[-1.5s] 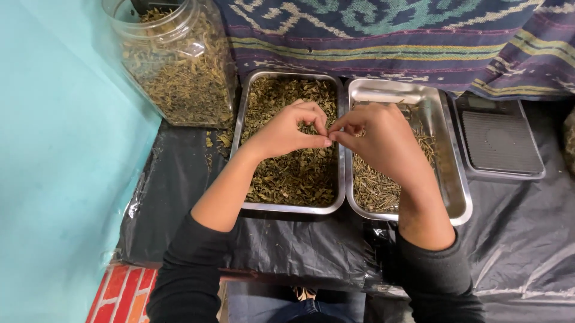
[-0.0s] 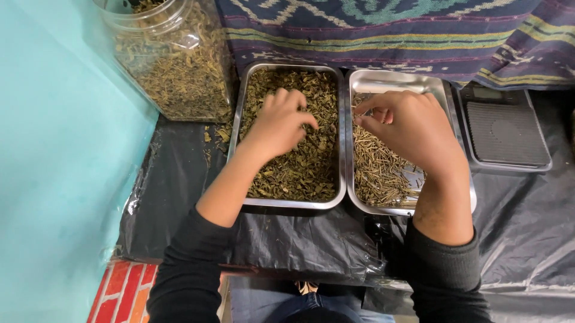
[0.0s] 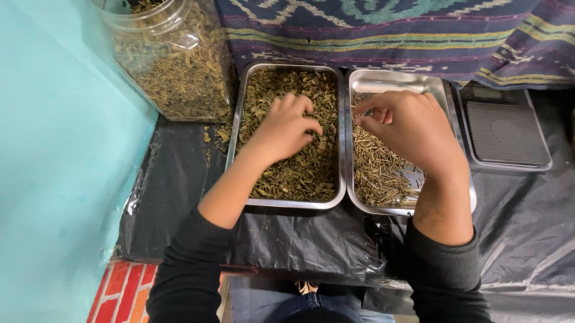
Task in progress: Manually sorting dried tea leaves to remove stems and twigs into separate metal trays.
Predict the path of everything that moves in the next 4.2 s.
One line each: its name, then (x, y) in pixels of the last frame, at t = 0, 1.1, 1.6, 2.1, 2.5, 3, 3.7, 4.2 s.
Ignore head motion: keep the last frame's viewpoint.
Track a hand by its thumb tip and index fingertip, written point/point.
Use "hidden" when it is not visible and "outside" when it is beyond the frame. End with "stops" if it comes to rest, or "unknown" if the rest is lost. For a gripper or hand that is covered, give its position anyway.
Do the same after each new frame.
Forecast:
left hand: (301, 136)/(314, 137) (306, 155)/(300, 154) (310, 126)/(306, 128) (311, 175)/(308, 175) (311, 156)/(321, 150) (290, 147)/(310, 144) (293, 182)/(305, 179) (290, 128)/(312, 122)

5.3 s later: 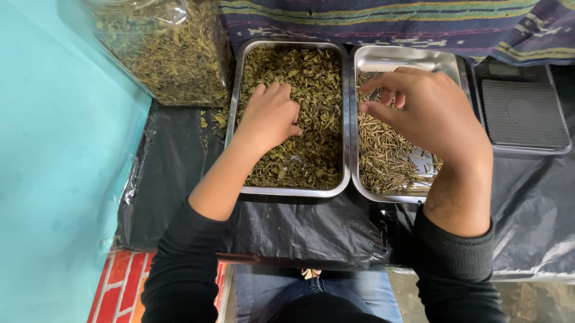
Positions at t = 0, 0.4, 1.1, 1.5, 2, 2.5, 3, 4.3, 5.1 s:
left hand: (301, 137)/(288, 125) (291, 130)/(296, 130) (303, 130)/(313, 126) (314, 126)/(313, 106) (283, 146)/(294, 145) (272, 141)/(279, 154) (274, 148)/(275, 157) (307, 104)/(276, 130) (251, 77)/(239, 114)
right hand: (362, 108)/(363, 93) (363, 108)/(366, 94) (358, 112)/(357, 94) (327, 132)/(322, 115) (389, 105)/(394, 107) (399, 107)/(407, 85) (400, 105)/(407, 82) (338, 111)/(339, 107) (331, 128)/(328, 122)

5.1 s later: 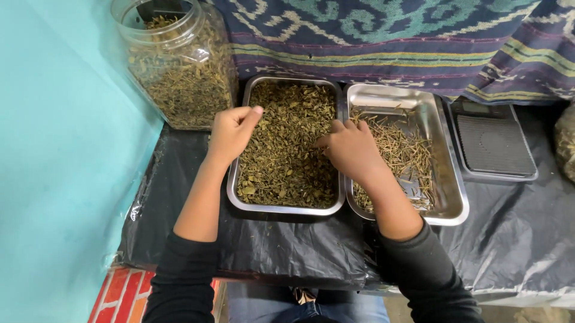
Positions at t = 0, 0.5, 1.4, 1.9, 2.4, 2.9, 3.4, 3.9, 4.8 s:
left hand: (257, 107)/(244, 138) (258, 119)/(250, 136) (277, 144)/(277, 143) (286, 155)/(283, 156) (286, 162)/(290, 160) (286, 168)/(290, 165) (311, 148)/(311, 145) (310, 160)/(315, 159) (290, 134)/(299, 138)
right hand: (326, 154)/(323, 148) (323, 150)/(323, 148) (317, 165)/(319, 159) (328, 155)/(332, 152) (379, 138)/(384, 117) (347, 135)/(347, 124) (376, 121)/(377, 117) (385, 115)/(388, 111) (382, 115)/(385, 111)

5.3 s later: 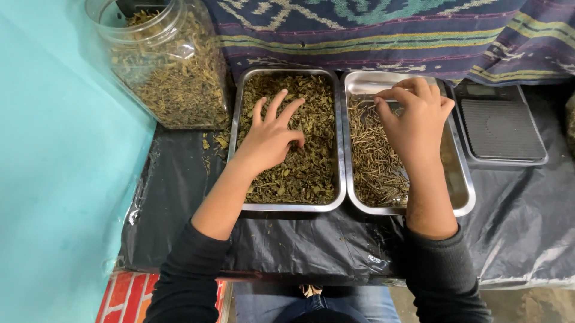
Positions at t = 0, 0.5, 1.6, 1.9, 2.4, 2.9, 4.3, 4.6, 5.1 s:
small brown tea stem: hidden hidden hidden hidden hidden hidden (306, 146) (318, 146) hidden
left hand: (289, 149)/(295, 151) (295, 158)/(296, 158) (308, 155)/(310, 154) (321, 144)/(314, 147) (321, 146)/(314, 145) (284, 135)/(294, 137) (312, 142)/(295, 146) (322, 144)/(303, 147) (312, 153)/(310, 153)
right hand: (380, 104)/(382, 100) (379, 105)/(380, 100) (369, 108)/(371, 103) (357, 115)/(360, 115) (333, 149)/(338, 145) (378, 120)/(377, 98) (347, 126)/(349, 121) (321, 148)/(324, 144) (363, 120)/(368, 126)

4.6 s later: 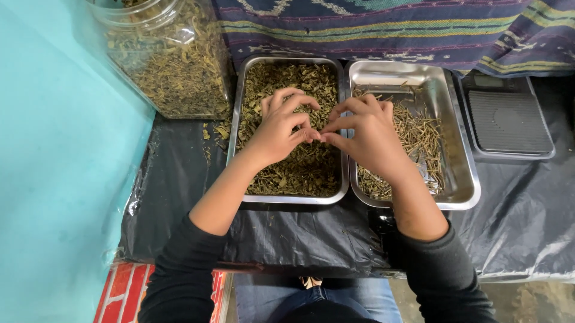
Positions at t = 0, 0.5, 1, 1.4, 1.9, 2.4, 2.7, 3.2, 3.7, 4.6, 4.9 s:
left hand: (326, 136)/(306, 139) (316, 145)/(313, 145) (297, 147)/(302, 147) (290, 138)/(299, 142) (282, 124)/(288, 122) (263, 105)/(281, 96) (291, 134)/(300, 128) (290, 136)/(295, 133) (296, 134)/(305, 132) (310, 138)/(305, 136) (314, 133)/(310, 136)
right hand: (325, 140)/(328, 136) (369, 112)/(374, 118) (378, 106)/(394, 112) (379, 103)/(393, 111) (377, 104)/(390, 110) (379, 103)/(390, 109) (378, 104)/(388, 110) (373, 105)/(384, 109) (373, 107)/(383, 110) (361, 111)/(368, 114) (341, 125)/(345, 128)

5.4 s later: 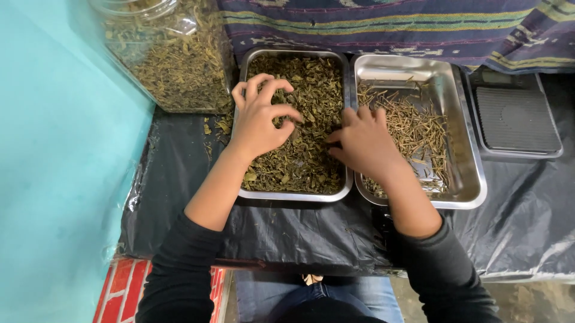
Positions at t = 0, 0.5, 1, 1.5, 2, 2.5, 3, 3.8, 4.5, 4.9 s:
thin pale tea twig: hidden hidden (307, 109) (341, 114) hidden hidden hidden hidden hidden hidden
left hand: (291, 118)/(295, 122) (287, 104)/(297, 94) (299, 106)/(296, 108) (299, 105)/(305, 102) (311, 138)/(322, 127) (302, 138)/(305, 141) (306, 128)/(325, 124) (327, 125)/(324, 123) (295, 138)/(298, 143) (286, 125)/(286, 136)
right hand: (331, 152)/(336, 145) (349, 126)/(351, 119) (346, 119)/(351, 113) (346, 110)/(352, 116) (388, 98)/(398, 78) (397, 85)/(393, 84) (396, 79)/(392, 75) (342, 121)/(347, 124) (366, 117)/(385, 133) (372, 108)/(385, 118)

